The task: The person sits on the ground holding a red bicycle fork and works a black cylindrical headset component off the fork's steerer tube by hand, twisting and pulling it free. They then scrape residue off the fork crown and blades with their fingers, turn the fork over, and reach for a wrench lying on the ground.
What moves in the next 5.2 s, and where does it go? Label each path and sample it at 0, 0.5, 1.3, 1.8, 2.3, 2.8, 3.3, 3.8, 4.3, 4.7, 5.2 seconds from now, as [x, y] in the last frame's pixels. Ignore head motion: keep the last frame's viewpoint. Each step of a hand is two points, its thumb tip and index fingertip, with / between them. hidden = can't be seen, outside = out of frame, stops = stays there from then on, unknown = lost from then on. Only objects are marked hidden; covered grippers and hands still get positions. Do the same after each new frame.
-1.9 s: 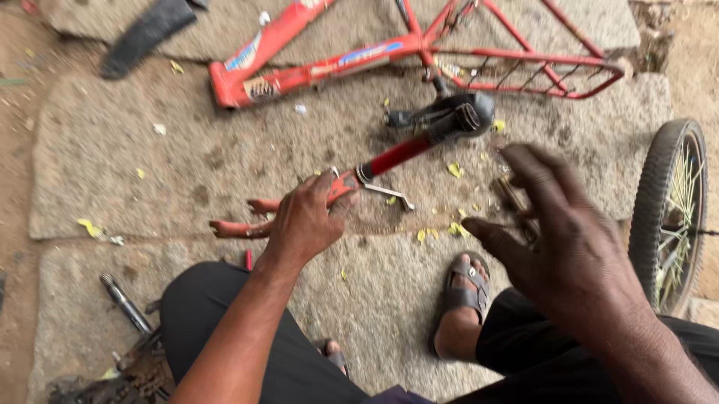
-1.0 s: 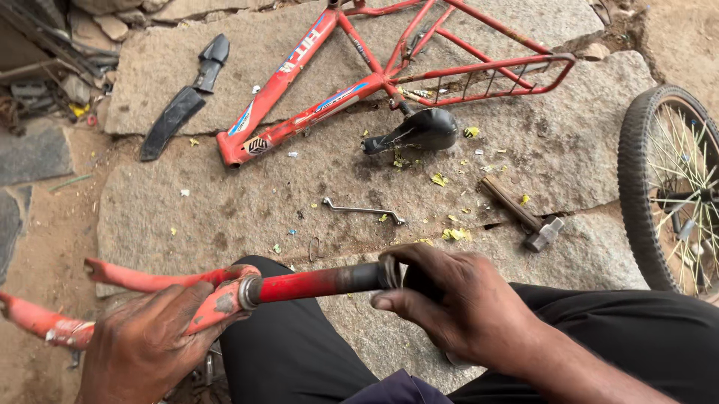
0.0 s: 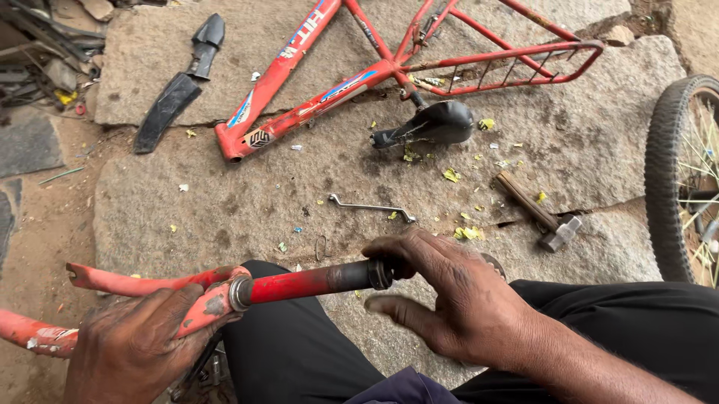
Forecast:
red bicycle fork: [216, 303] [218, 331] [243, 321] [245, 324] [244, 322] [245, 325] [249, 326] [253, 322] [247, 326] [236, 327] [234, 325]
black headset nut: [380, 274] [419, 306] [451, 284] [457, 284] [455, 273] [460, 307] [465, 314] [463, 295] [452, 289] [443, 291] [459, 308]
left hand: [217, 314]/[200, 287] [222, 346]/[198, 320] [236, 345]/[210, 311] [244, 349]/[219, 312] [234, 357]/[213, 303] [225, 350]/[210, 312] [236, 348]/[212, 320] [239, 346]/[218, 307] [249, 341]/[219, 309] [240, 349]/[211, 309] [233, 350]/[210, 313]
right hand: [370, 315]/[369, 251] [413, 364]/[413, 281] [441, 342]/[437, 253] [448, 333]/[447, 253] [455, 316]/[473, 294] [449, 338]/[432, 236] [466, 358]/[441, 248] [450, 326]/[416, 252] [447, 330]/[441, 269] [446, 341]/[449, 286] [463, 377]/[449, 278]

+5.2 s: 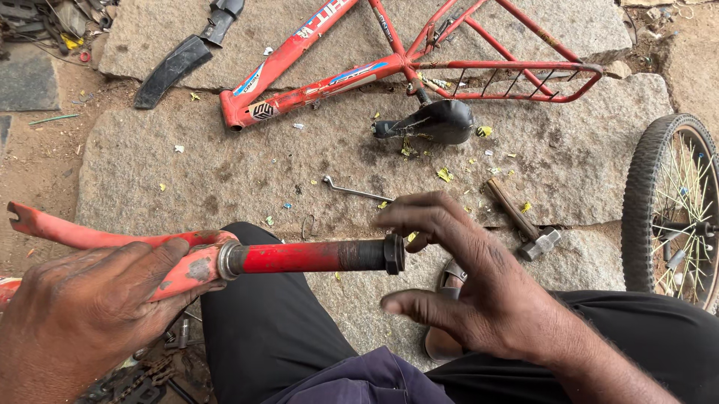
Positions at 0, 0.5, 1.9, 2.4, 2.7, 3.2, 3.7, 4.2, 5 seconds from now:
red bicycle fork: [200, 266] [212, 257] [302, 23] [260, 99] [287, 88] [291, 113] [299, 136] [294, 157] [311, 176]
black headset nut: [393, 255] [411, 249] hidden hidden hidden outside [151, 33] [161, 82] [203, 112]
left hand: [196, 288]/[179, 251] [199, 280]/[187, 229] [276, 113]/[313, 127] [304, 120]/[326, 112] [336, 169]/[325, 125] [347, 195]/[337, 201] [355, 208]/[354, 181] [352, 229]/[356, 217] [373, 244]/[364, 231]
right hand: [385, 312]/[389, 229] [397, 287]/[383, 228] [430, 176]/[442, 152] [386, 229]/[409, 224] [382, 226]/[408, 217] [378, 231]/[399, 212] [378, 237]/[400, 219] [375, 254]/[398, 234] [380, 266]/[398, 230]

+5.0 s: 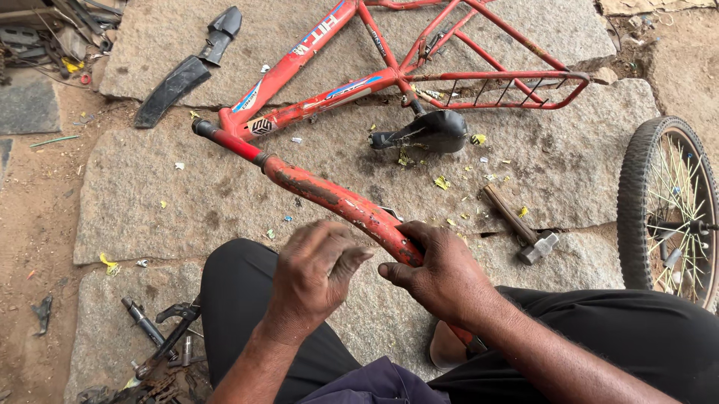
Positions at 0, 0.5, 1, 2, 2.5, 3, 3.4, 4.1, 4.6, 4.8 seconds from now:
red bicycle fork: [309, 186] [304, 199] [304, 207] [296, 197] [298, 222] [308, 217] [301, 203] [240, 162] [241, 142] [244, 147]
black headset nut: [200, 127] [220, 160] [217, 176] [211, 183] [218, 212] [230, 208] [216, 187] [77, 111] [19, 52] [11, 45]
left hand: [375, 252]/[365, 240] [375, 234]/[368, 228] [391, 267]/[392, 256] [355, 229]/[351, 219] [384, 270]/[381, 254] [379, 251]/[379, 247] [274, 216]/[221, 199] [267, 199]/[261, 171] [276, 196]/[268, 156] [281, 199]/[272, 163]
right hand: [382, 274]/[398, 237] [389, 272]/[405, 197] [396, 276]/[402, 202] [395, 273]/[383, 215] [388, 271]/[378, 209] [392, 276]/[390, 207] [392, 271]/[386, 206] [373, 269]/[373, 252] [386, 257]/[389, 239] [375, 276]/[377, 261]

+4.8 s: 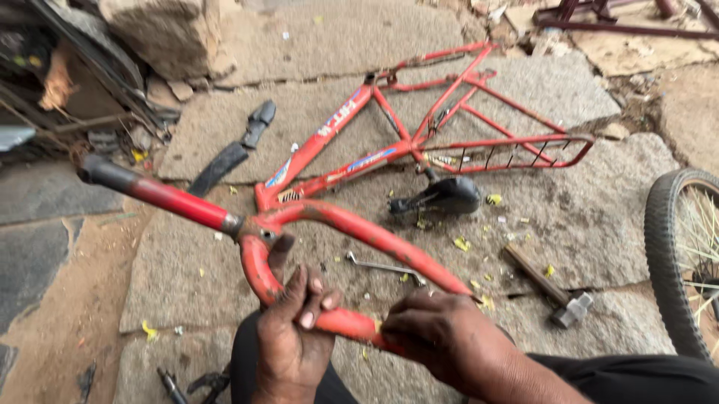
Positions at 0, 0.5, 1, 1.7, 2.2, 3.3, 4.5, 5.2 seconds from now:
black headset nut: [90, 168] [64, 134] [72, 136] [88, 161] [102, 168] [112, 166] hidden hidden
left hand: [295, 276]/[289, 241] [305, 279]/[295, 240] [299, 279]/[290, 240] [275, 275]/[273, 234] [276, 272]/[273, 236] [275, 268]/[277, 235] [289, 276]/[291, 238] [278, 273]/[282, 234]
right hand: [387, 351]/[389, 335] [382, 330]/[383, 324] [380, 348]/[373, 336] [385, 350]/[378, 336] [382, 357]/[374, 334] [385, 361]/[377, 339] [379, 362]/[374, 344] [379, 361]/[369, 344]

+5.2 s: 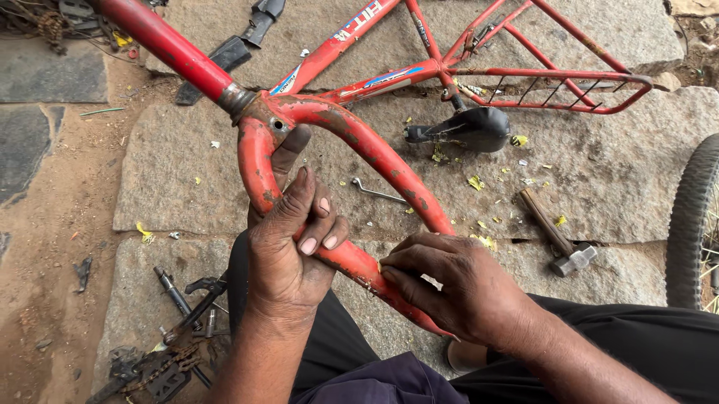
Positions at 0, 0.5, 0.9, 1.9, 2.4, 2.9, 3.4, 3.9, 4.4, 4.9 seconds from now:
red bicycle fork: [267, 119] [278, 124] [282, 122] [265, 119] [256, 116] [258, 113] [249, 116] [252, 119] [262, 109] [249, 103]
left hand: [299, 179]/[302, 135] [307, 185]/[309, 140] [313, 189]/[317, 139] [298, 178]/[300, 134] [291, 174]/[291, 130] [293, 172]/[292, 126] [282, 171]/[285, 125] [285, 179]/[287, 131] [299, 180]/[300, 126] [289, 179]/[291, 121]
right hand: [397, 287]/[387, 269] [394, 280]/[397, 270] [392, 275]/[393, 266] [394, 282]/[389, 266] [389, 279]/[383, 262] [398, 278]/[395, 265] [396, 285]/[392, 258] [410, 234]/[411, 235] [399, 256]/[403, 253] [386, 274]/[384, 251]

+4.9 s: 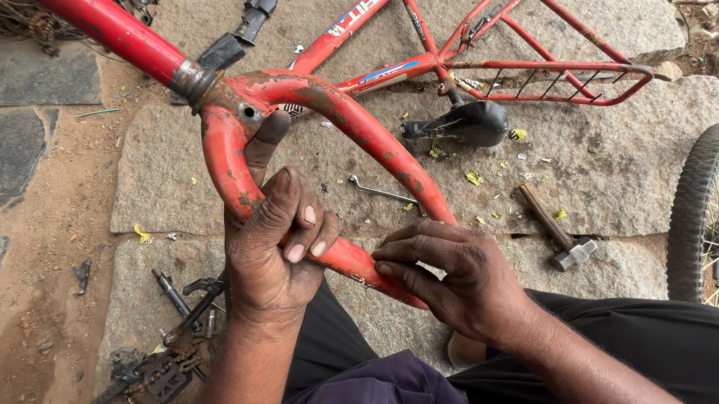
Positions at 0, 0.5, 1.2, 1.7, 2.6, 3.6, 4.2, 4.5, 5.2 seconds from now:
red bicycle fork: [237, 105] [242, 110] [249, 112] [222, 104] [225, 103] [229, 112] [249, 115] [234, 112] [241, 121]
left hand: [279, 183]/[281, 123] [284, 196]/[290, 127] [290, 189]/[291, 128] [258, 208]/[275, 131] [270, 225]/[281, 148] [258, 232]/[284, 146] [276, 243]/[304, 152] [265, 238]/[297, 154] [265, 251]/[299, 150]
right hand: [382, 275]/[379, 252] [399, 243]/[385, 239] [378, 283]/[387, 265] [389, 305]/[377, 268] [398, 269]/[397, 230] [387, 302]/[378, 281] [384, 307]/[388, 285] [388, 282]/[383, 268] [382, 305]/[377, 289]

